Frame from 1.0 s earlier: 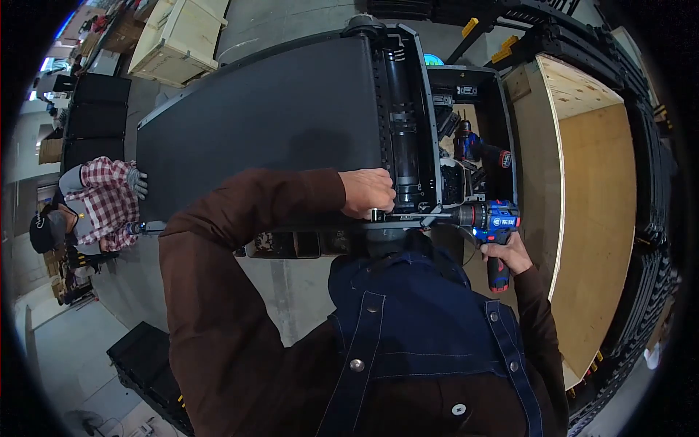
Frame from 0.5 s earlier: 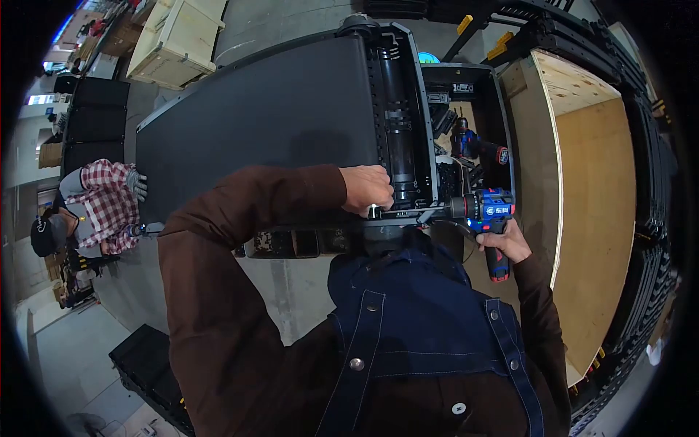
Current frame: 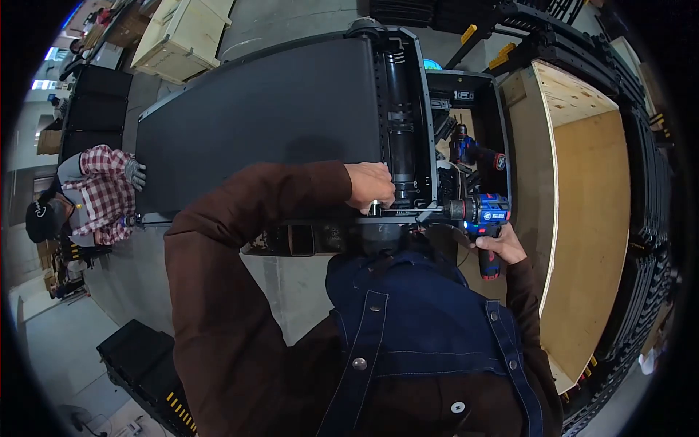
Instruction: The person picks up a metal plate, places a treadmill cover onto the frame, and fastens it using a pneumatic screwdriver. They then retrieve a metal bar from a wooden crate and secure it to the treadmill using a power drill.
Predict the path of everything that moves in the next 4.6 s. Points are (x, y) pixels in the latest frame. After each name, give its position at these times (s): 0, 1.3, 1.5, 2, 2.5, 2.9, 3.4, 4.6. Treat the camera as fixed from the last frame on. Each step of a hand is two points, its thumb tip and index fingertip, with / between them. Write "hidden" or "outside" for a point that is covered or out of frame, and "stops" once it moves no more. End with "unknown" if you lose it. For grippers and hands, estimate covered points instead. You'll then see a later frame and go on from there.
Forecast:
blue cordless drill with red trim: (485, 219) (505, 197) stops
blue cordless drill with long bit: (465, 149) (461, 148) (468, 148) (519, 268) (481, 292) (475, 289) (513, 278) (568, 166)
left hand: (363, 210)/(378, 206) (353, 277)/(350, 273) (335, 259)/(330, 254) (328, 238)/(323, 234) (310, 243)/(306, 239) (312, 247)/(307, 246) (425, 226)/(435, 222) (470, 117)/(464, 121)
right hand: (477, 241)/(478, 221) (475, 156)/(472, 139) (484, 154)/(481, 134) (526, 269)/(529, 235) (464, 293)/(476, 270) (460, 292)/(471, 264) (476, 291)/(482, 252) (546, 185)/(540, 166)

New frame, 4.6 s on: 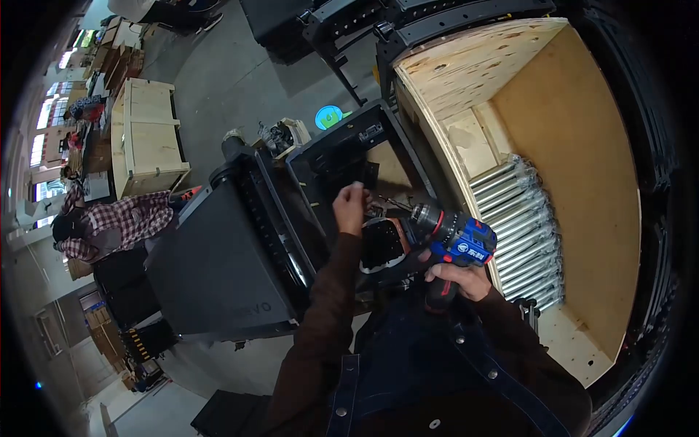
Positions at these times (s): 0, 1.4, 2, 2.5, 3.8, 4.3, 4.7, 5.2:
blue cordless drill with long bit: (461, 240) (467, 247) (394, 262) (282, 195) (221, 186) (227, 181) (228, 156) (251, 175)
small dark metal plate: (369, 175) (260, 204) (264, 205) stops
left hand: (360, 183)/(363, 183) (260, 221)/(262, 218) (276, 210)/(255, 200) stops
right hand: (436, 272)/(430, 241) (435, 277)/(434, 226) (373, 290)/(373, 249) (296, 231)/(284, 210) (234, 204)/(235, 185) (260, 196)/(253, 189) (263, 180)/(257, 167) (280, 199)/(276, 188)

